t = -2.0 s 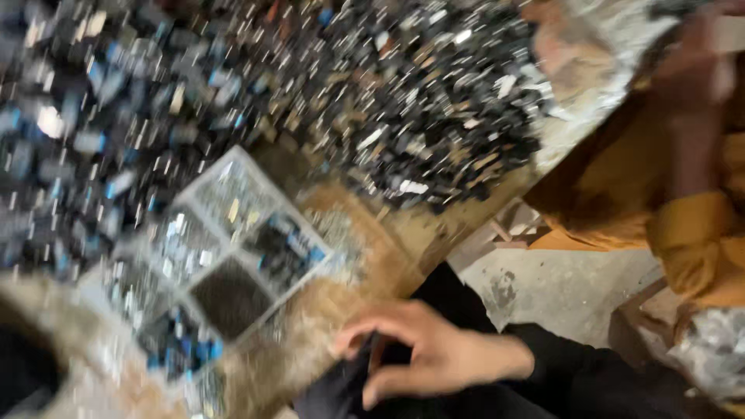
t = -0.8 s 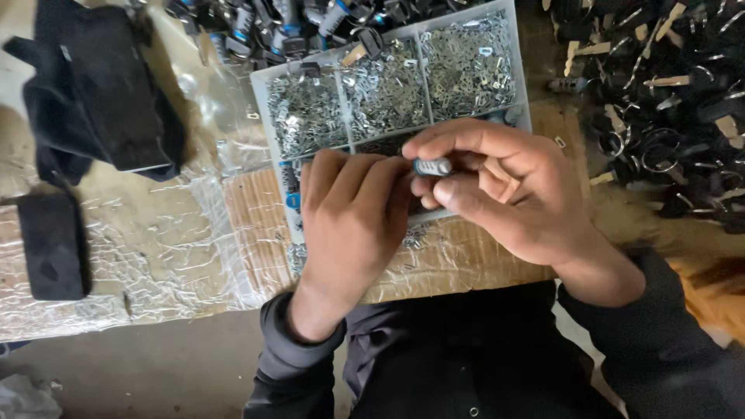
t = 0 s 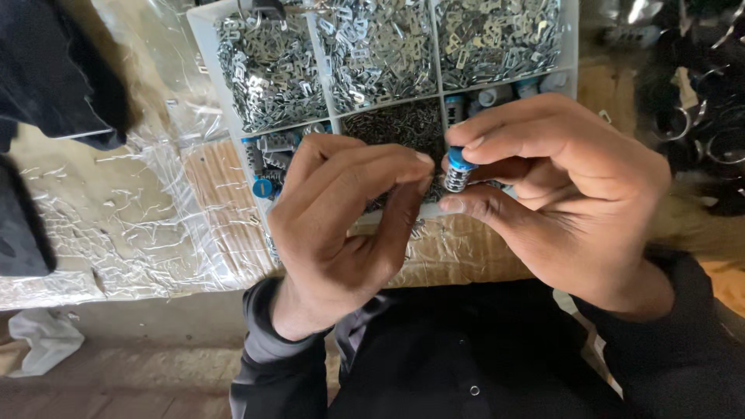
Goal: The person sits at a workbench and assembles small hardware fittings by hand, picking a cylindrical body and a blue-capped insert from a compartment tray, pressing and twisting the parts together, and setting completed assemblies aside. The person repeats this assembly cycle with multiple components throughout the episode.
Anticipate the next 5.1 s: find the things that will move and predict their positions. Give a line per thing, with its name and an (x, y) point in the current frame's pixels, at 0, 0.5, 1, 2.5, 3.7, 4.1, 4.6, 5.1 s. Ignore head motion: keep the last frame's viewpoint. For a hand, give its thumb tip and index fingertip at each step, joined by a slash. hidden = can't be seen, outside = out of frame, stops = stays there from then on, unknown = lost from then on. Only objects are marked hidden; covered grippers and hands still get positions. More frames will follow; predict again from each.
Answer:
left hand: (419, 176)/(418, 164) (428, 199)/(423, 184) (410, 156)/(414, 138) (423, 192)/(403, 173) (420, 193)/(387, 176) (425, 155)/(420, 139) (429, 158)/(418, 143) (425, 170)/(405, 157)
right hand: (456, 189)/(474, 147) (451, 200)/(470, 176) (466, 167)/(481, 131) (460, 186)/(476, 156) (457, 191)/(467, 156) (465, 173)/(481, 131) (464, 175)/(482, 124) (461, 176)/(477, 127)

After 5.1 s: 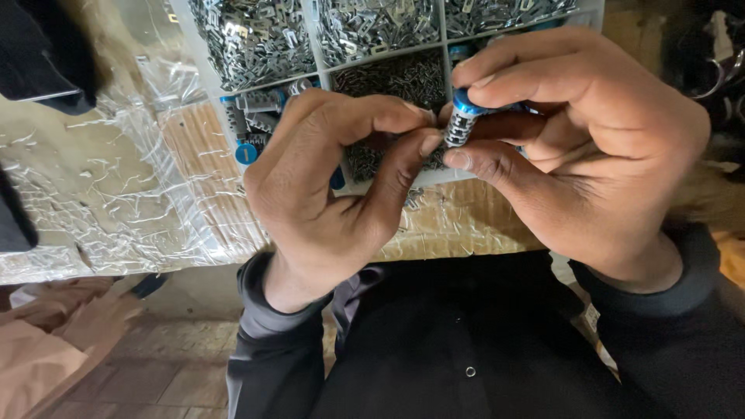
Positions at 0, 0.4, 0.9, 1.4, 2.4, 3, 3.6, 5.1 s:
grey lock cylinder with blue cap: (462, 120) (460, 131) (435, 185) (461, 124) (462, 120) (464, 156) (467, 116) (466, 137)
left hand: (425, 132)/(403, 116) (431, 151)/(401, 142) (435, 180)/(415, 170) (411, 118)/(403, 100) (421, 120)/(410, 105) (420, 165)/(366, 150) (426, 118)/(409, 103) (439, 152)/(425, 137)
right hand: (465, 139)/(485, 80) (456, 151)/(476, 116) (437, 170)/(448, 163) (467, 134)/(485, 85) (463, 139)/(477, 95) (443, 178)/(485, 139) (458, 140)/(488, 89) (469, 151)/(490, 110)

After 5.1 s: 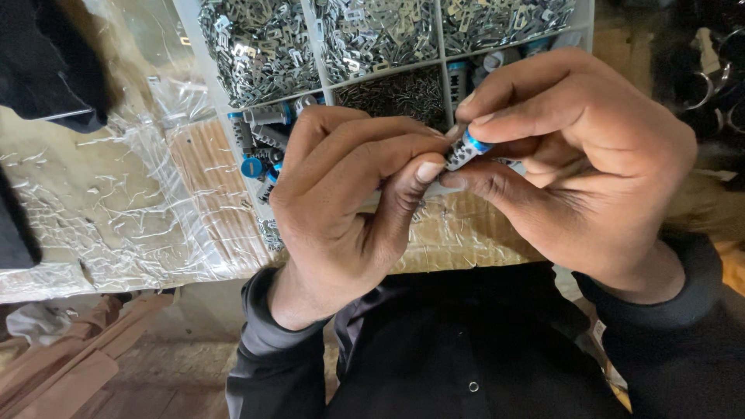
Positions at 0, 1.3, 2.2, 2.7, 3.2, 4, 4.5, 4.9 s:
grey lock cylinder with blue cap: (466, 149) (556, 310) (674, 188) (576, 313) (460, 323) (473, 305) (436, 328) (461, 309)
left hand: (441, 164)/(427, 150) (560, 257)/(574, 277) (513, 236)/(531, 222) (437, 272)/(453, 252) (393, 279)/(399, 261) (458, 304)/(451, 298) (425, 341)/(420, 336) (415, 284)/(401, 256)
right hand: (469, 163)/(488, 123) (544, 321)/(575, 304) (628, 203)/(720, 171) (566, 326)/(602, 304) (466, 340)/(465, 313) (477, 326)/(481, 290) (446, 345)/(436, 320) (465, 328)/(463, 291)

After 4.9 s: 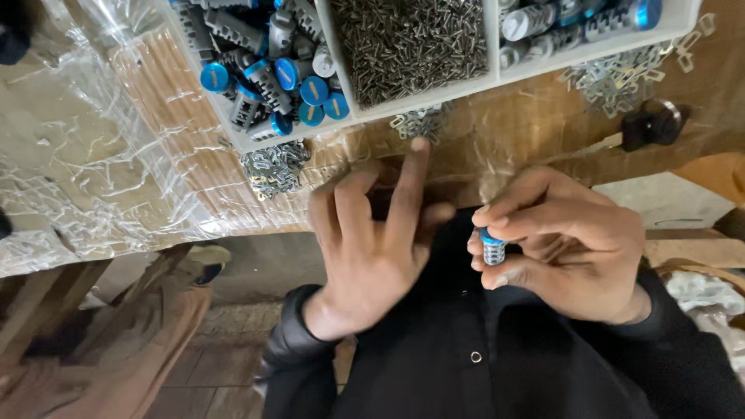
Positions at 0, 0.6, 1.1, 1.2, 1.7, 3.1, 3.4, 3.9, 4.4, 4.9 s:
grey lock cylinder with blue cap: (492, 247) (493, 244) (491, 258) (498, 271) (530, 248) (602, 267) (585, 267) (514, 254) (526, 258) (584, 253)
left hand: (434, 224)/(417, 191) (476, 261)/(480, 251) (428, 217)/(423, 187) (418, 222)/(427, 206) (510, 260)/(515, 257) (554, 186)/(531, 109) (500, 205)/(491, 161) (488, 258)/(494, 259) (523, 283)/(550, 273) (534, 198)/(539, 149)
right hand: (497, 268)/(495, 225) (501, 266)/(498, 226) (500, 280)/(498, 242) (505, 291)/(504, 256) (535, 273)/(541, 231) (601, 291)/(618, 242) (586, 294)/(602, 254) (528, 273)/(533, 233) (535, 288)/(535, 245) (583, 279)/(594, 233)

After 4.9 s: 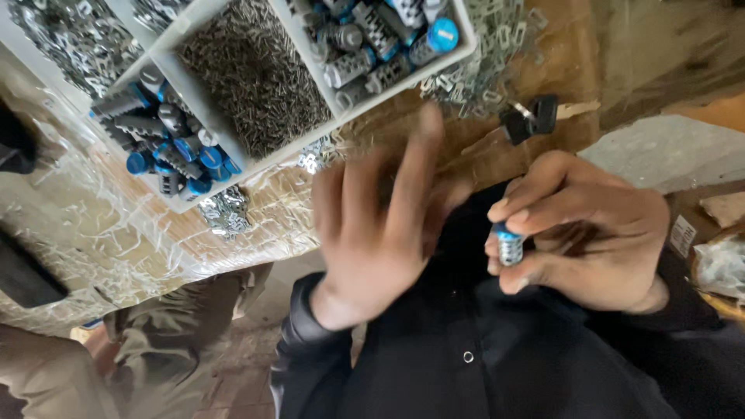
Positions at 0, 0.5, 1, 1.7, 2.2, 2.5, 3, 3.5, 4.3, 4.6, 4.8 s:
grey lock cylinder with blue cap: (509, 244) (511, 281) (460, 244) (544, 247) (466, 236) (458, 247) (484, 291) (455, 270) (410, 238) (429, 264) (394, 339)
black-headed keys on a ring: (529, 119) (529, 119) (529, 119) (529, 119) (529, 119) (529, 119) (529, 119) (541, 118) (348, 273) (389, 297) (357, 388)
left hand: (454, 199)/(433, 156) (433, 219)/(435, 198) (448, 259)/(441, 261) (455, 194)/(445, 168) (403, 257)/(405, 255) (449, 270)/(439, 266) (495, 302)/(501, 250) (507, 154)/(500, 114) (371, 257)/(348, 253) (422, 271)/(406, 256) (341, 275)/(322, 252)
right hand: (513, 270)/(514, 223) (508, 301)/(511, 253) (472, 266)/(460, 222) (533, 268)/(540, 217) (475, 255)/(472, 207) (472, 274)/(461, 228) (501, 306)/(484, 277) (664, 122)/(691, 79) (427, 232)/(412, 223) (457, 241)/(439, 234) (451, 308)/(434, 246)

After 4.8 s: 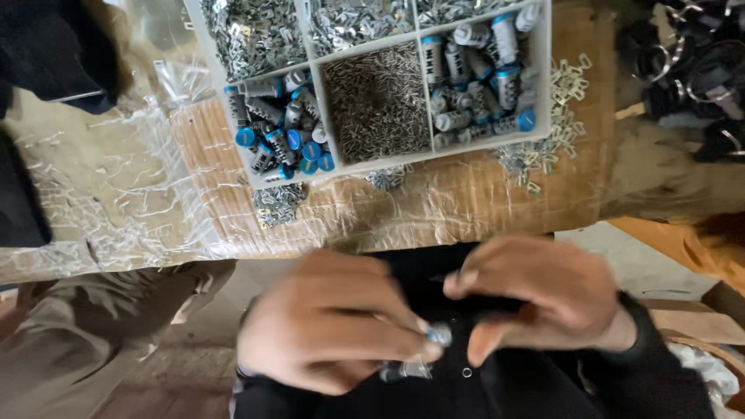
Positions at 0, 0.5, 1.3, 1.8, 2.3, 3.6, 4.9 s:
grey lock cylinder with blue cap: hidden (460, 110) (436, 53) (439, 71) (432, 107) stops
left hand: (393, 278)/(396, 253) (382, 79)/(377, 74) (396, 99)/(388, 79) (411, 89)/(387, 78) (409, 119)/(402, 103) (401, 97)/(384, 75) (413, 120)/(401, 101)
right hand: (471, 327)/(471, 273) (465, 101)/(458, 90) (466, 52)/(438, 27) (432, 103)/(436, 32) (435, 128)/(449, 73) (443, 112)/(461, 59) (450, 119)/(450, 79)

